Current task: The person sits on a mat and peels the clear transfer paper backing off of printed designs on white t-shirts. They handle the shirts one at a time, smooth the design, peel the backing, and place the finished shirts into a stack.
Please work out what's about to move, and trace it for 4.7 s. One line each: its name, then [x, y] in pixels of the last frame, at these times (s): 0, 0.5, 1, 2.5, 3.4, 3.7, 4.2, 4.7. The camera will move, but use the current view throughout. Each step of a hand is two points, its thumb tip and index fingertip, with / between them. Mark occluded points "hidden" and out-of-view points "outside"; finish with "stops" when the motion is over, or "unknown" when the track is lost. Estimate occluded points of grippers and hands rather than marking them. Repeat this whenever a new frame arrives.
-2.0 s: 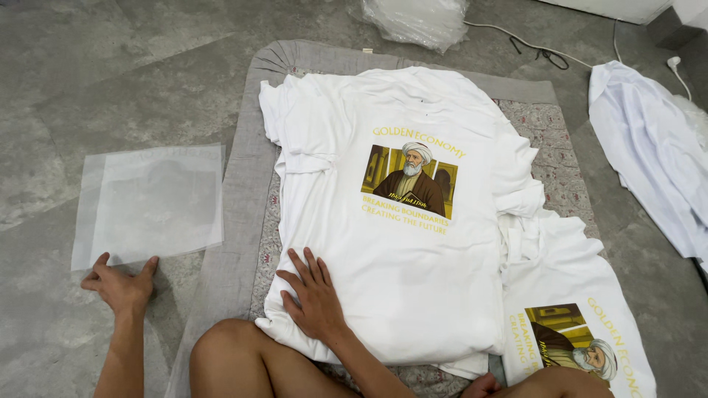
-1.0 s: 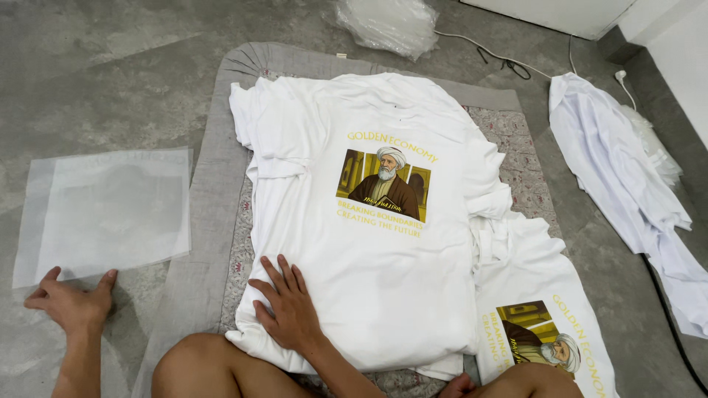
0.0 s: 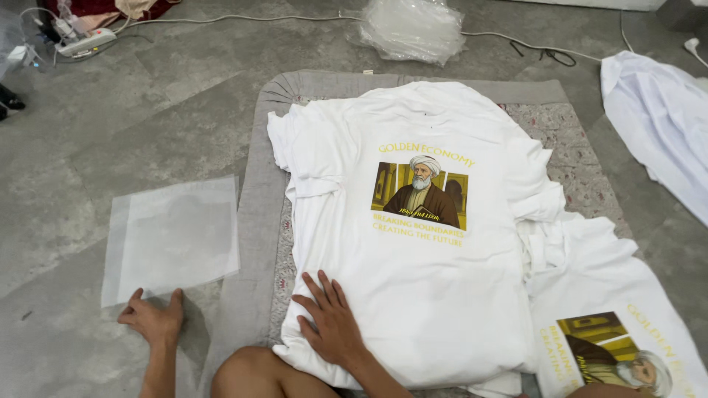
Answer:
white printed t-shirt: [414, 230] [414, 230] [414, 230] [427, 239] outside outside [658, 373] [650, 383]
left hand: [178, 292]/[137, 292] [344, 297]/[338, 274] [366, 263]/[356, 243] [329, 222]/[328, 224] outside outside [541, 266]/[538, 262] [542, 279]/[542, 276]
right hand: [300, 317]/[293, 299] [384, 314]/[377, 301] [487, 285]/[497, 270] [535, 262]/[530, 259] outside outside outside outside

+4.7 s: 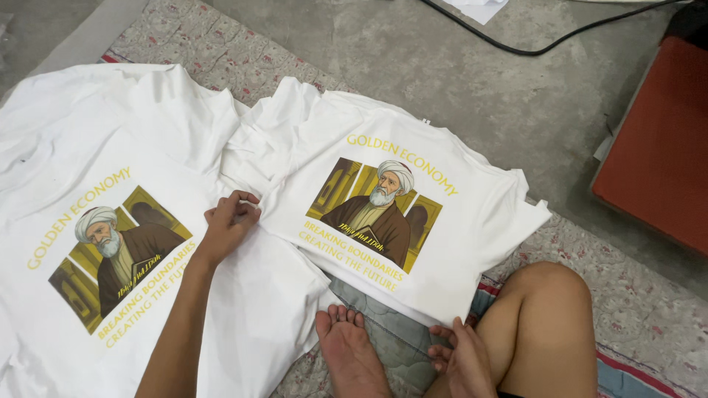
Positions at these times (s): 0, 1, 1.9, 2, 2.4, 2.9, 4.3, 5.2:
white printed t-shirt: [378, 210] [378, 205] [372, 195] stops
white printed t-shirt: [133, 271] [133, 271] [133, 271] [133, 271] [133, 271] [145, 317] [168, 337] [168, 337]
clear transfer film sheet: hidden hidden [81, 299] [81, 299] [81, 299] [81, 299] [122, 311] [145, 293]
left hand: [258, 213]/[258, 208] [239, 134]/[219, 134] outside/[164, 397] outside outside outside [198, 297]/[202, 302] [74, 315]/[80, 321]
right hand: [455, 317]/[448, 322] [518, 227]/[553, 216] [242, 303]/[246, 279] [244, 310]/[250, 277] [269, 280]/[297, 248] [299, 260]/[306, 263] [259, 336]/[236, 308] [254, 329]/[239, 309]

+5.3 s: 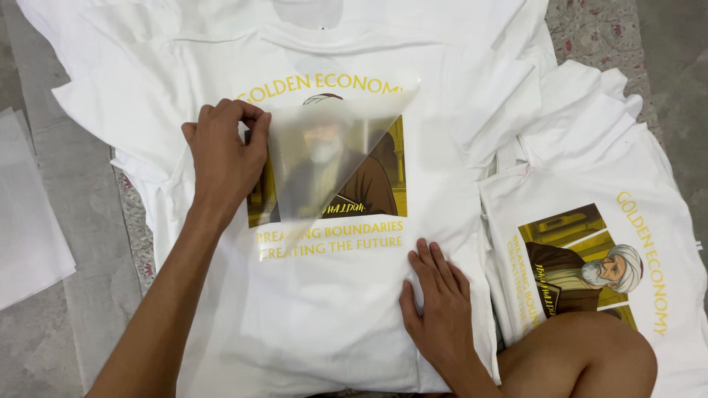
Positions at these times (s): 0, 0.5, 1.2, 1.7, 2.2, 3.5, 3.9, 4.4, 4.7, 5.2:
clear transfer film sheet: [323, 153] [273, 138] [200, 144] [159, 135] [52, 155] outside stops
left hand: [263, 118]/[262, 128] [166, 94]/[166, 101] [57, 112]/[61, 119] outside/[1, 135] outside outside [99, 287]/[101, 278] [200, 283]/[176, 264] [190, 289]/[185, 286] [193, 278]/[174, 271]
right hand: [409, 284]/[410, 255] [410, 283]/[411, 254] [412, 282]/[412, 255] [414, 282]/[414, 255] [408, 282]/[408, 260] [71, 263]/[76, 238] [388, 271]/[383, 260] [459, 256]/[485, 233] [476, 257]/[478, 258] [466, 260]/[469, 245]

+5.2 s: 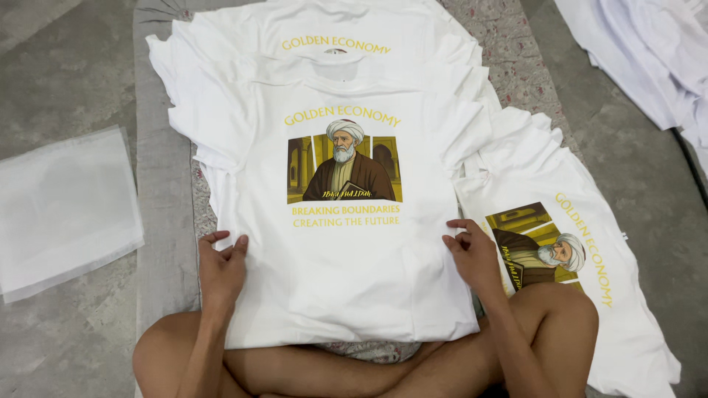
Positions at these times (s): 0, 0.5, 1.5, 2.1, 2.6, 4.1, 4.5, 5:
white printed t-shirt: [345, 205] [349, 212] outside [573, 259] stops
left hand: [242, 240]/[226, 237] [58, 145]/[15, 148] outside [498, 181]/[498, 173] [491, 204]/[504, 197] [492, 160]/[487, 160] [497, 140]/[487, 143] [500, 177]/[498, 177]
right hand: [447, 238]/[449, 229] [616, 184]/[633, 175] outside [532, 376]/[539, 367] [506, 219]/[505, 218] [498, 214]/[497, 213] stops

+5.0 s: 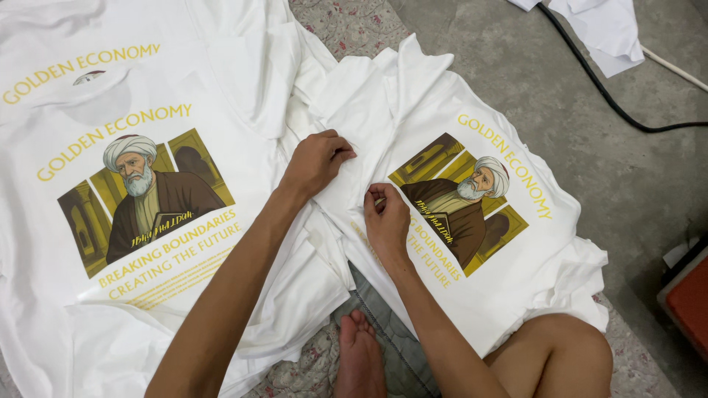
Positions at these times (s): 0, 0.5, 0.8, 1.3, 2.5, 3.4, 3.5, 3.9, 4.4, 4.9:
white printed t-shirt: [457, 208] [458, 210] [457, 208] [458, 208] [451, 211] [442, 211] [445, 215] [451, 203] stops
white t-shirt with extra small print: [153, 227] [153, 227] [153, 227] [153, 227] [153, 227] [153, 227] [153, 227] [153, 227] [166, 241] [166, 271]
left hand: [351, 152]/[351, 153] [353, 156]/[358, 138] [349, 147]/[346, 154] [252, 53]/[266, 73] [369, 200]/[356, 197] [300, 172]/[289, 163] [288, 186]/[283, 176] [197, 361]/[182, 326] [118, 360]/[99, 336] outside
right hand: [368, 196]/[370, 190] [364, 200]/[358, 166] [362, 200]/[357, 163] [361, 197]/[357, 160] [426, 336]/[440, 325] [426, 339]/[434, 338] [421, 342]/[431, 341] [304, 364]/[299, 343] [274, 344]/[272, 327] [288, 360]/[307, 353]

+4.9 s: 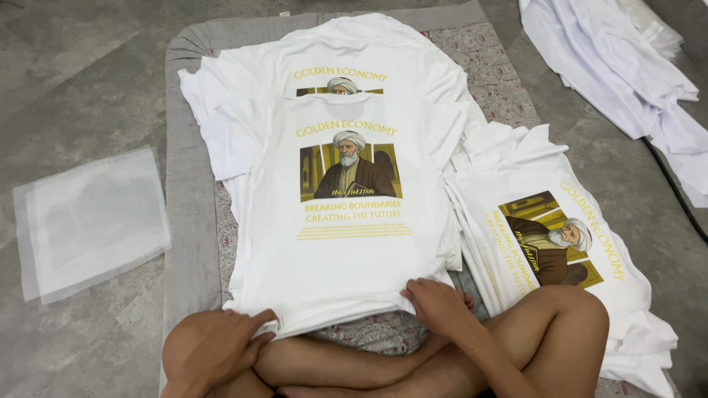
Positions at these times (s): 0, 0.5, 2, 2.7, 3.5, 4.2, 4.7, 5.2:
white t-shirt with extra small print: [350, 199] [350, 218] stops
clear transfer film sheet: [351, 177] [351, 177] [354, 197] [363, 197] [356, 187] [332, 176] [304, 174] [269, 174]
left hand: [271, 338]/[273, 322] [393, 280]/[381, 269] [390, 206]/[386, 210] [369, 193]/[365, 195] [328, 172]/[325, 175] [283, 157]/[281, 159] [245, 159]/[243, 163] [201, 168]/[202, 170]
right hand: [404, 294]/[416, 297] [429, 259]/[428, 243] [423, 245]/[419, 230] [421, 248]/[417, 230] [421, 258]/[408, 225] stops

